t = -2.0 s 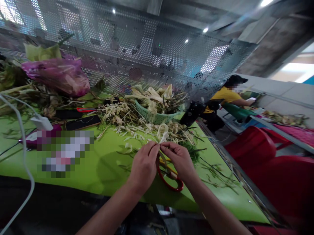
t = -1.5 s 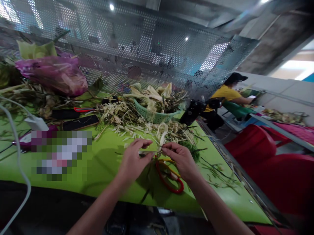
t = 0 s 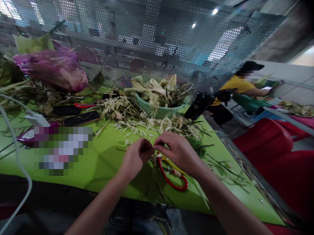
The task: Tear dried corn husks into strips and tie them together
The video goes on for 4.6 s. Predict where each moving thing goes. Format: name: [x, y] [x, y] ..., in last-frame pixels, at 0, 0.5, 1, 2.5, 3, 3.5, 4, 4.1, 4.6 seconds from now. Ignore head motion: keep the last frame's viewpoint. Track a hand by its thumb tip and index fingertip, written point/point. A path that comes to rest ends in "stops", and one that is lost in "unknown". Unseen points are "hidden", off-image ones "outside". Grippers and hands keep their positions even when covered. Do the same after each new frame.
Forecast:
left hand: [154, 151]/[151, 150] [153, 150]/[152, 150] [154, 150]/[153, 150] [149, 147]/[154, 143] [151, 147]/[157, 144] [151, 147]/[156, 146] [149, 148]/[152, 147] [148, 149]/[150, 148] [147, 148]/[148, 147]
right hand: [155, 146]/[156, 148] [159, 142]/[154, 143] [158, 149]/[154, 150] [156, 149]/[153, 144] [156, 146]/[151, 141] [156, 147]/[153, 145] [158, 147]/[157, 147] stops

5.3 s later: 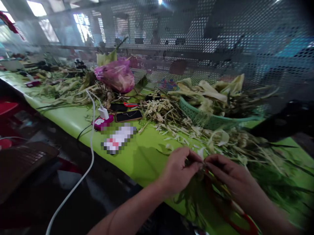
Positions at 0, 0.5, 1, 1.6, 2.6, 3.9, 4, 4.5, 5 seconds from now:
left hand: [202, 163]/[203, 162] [193, 158]/[193, 158] [197, 159]/[193, 158] [198, 161]/[196, 159] [201, 164]/[200, 162] [197, 163]/[198, 162] [198, 163]/[198, 161] [197, 163]/[197, 161] [198, 166]/[197, 162]
right hand: [206, 163]/[205, 165] [207, 163]/[206, 166] [221, 162]/[209, 161] [208, 162]/[209, 164] [216, 166]/[206, 163] [209, 164]/[206, 163] [209, 165]/[204, 160] [204, 166]/[203, 165] [205, 164]/[204, 163]

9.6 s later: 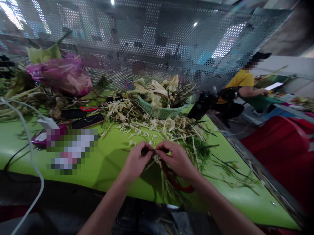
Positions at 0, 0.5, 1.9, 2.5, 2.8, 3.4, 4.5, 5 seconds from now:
red and yellow handled scissors: [171, 174] [171, 174] [171, 174] [171, 174] [171, 174] [171, 174] [170, 168] [184, 164]
knotted bundle of corn husk strips: [156, 157] [157, 156] [153, 154] [162, 150] [160, 148] [158, 149] [142, 144] [138, 143]
left hand: [152, 151]/[153, 151] [153, 151]/[156, 149] [149, 146]/[148, 147] [154, 145]/[155, 146] [161, 150]/[161, 149] [159, 151]/[160, 151] [145, 144]/[145, 138] [140, 143]/[140, 139]
right hand: [157, 150]/[156, 152] [158, 150]/[157, 152] [162, 151]/[153, 149] [166, 145]/[161, 144] [167, 145]/[163, 143] [162, 144]/[161, 143] [188, 176]/[174, 159] [188, 178]/[180, 156]

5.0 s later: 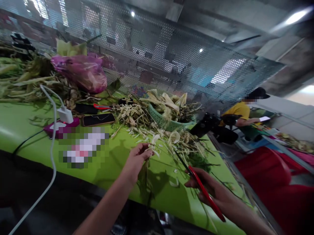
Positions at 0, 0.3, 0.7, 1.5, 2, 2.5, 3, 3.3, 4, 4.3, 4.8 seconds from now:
red and yellow handled scissors: [195, 178] [186, 177] [182, 175] [179, 170] [182, 170] [180, 168] [177, 166] [181, 168] [181, 168] [179, 167] [177, 168]
left hand: [153, 150]/[152, 146] [154, 151]/[153, 146] [154, 150]/[153, 147] [157, 155]/[157, 151] [155, 153]/[154, 149] [157, 156]/[156, 150] [157, 157]/[156, 152] [157, 156]/[155, 151] [156, 153]/[154, 149] [157, 153]/[155, 149] [158, 156]/[156, 151]
right hand: [196, 192]/[186, 169] [187, 193]/[180, 168] [179, 185]/[175, 168] [175, 179]/[175, 165] [180, 179]/[181, 163] [179, 176]/[180, 162] [177, 175]/[179, 161] [179, 174]/[180, 162] [178, 177]/[179, 162] [178, 174]/[179, 160] [177, 174]/[176, 162]

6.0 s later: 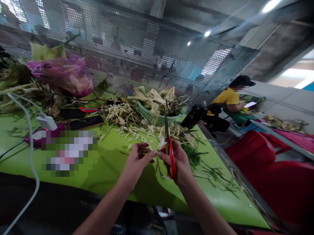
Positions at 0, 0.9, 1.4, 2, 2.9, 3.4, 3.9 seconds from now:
red and yellow handled scissors: [170, 145] [169, 141] [167, 143] [166, 165] [167, 159] [166, 148] [177, 146]
knotted bundle of corn husk strips: [155, 153] [151, 154] [148, 151] [138, 149] [141, 150] [148, 158] [160, 157]
left hand: [152, 151]/[147, 146] [153, 155]/[154, 156] [150, 150]/[149, 152] [142, 145]/[141, 146] [141, 146]/[144, 146] [153, 162]/[150, 141] [147, 151]/[144, 138]
right hand: [159, 152]/[165, 141] [160, 151]/[163, 138] [159, 149]/[162, 138] [160, 173]/[158, 162] [159, 164]/[159, 160] [158, 160]/[160, 144] [165, 152]/[170, 142]

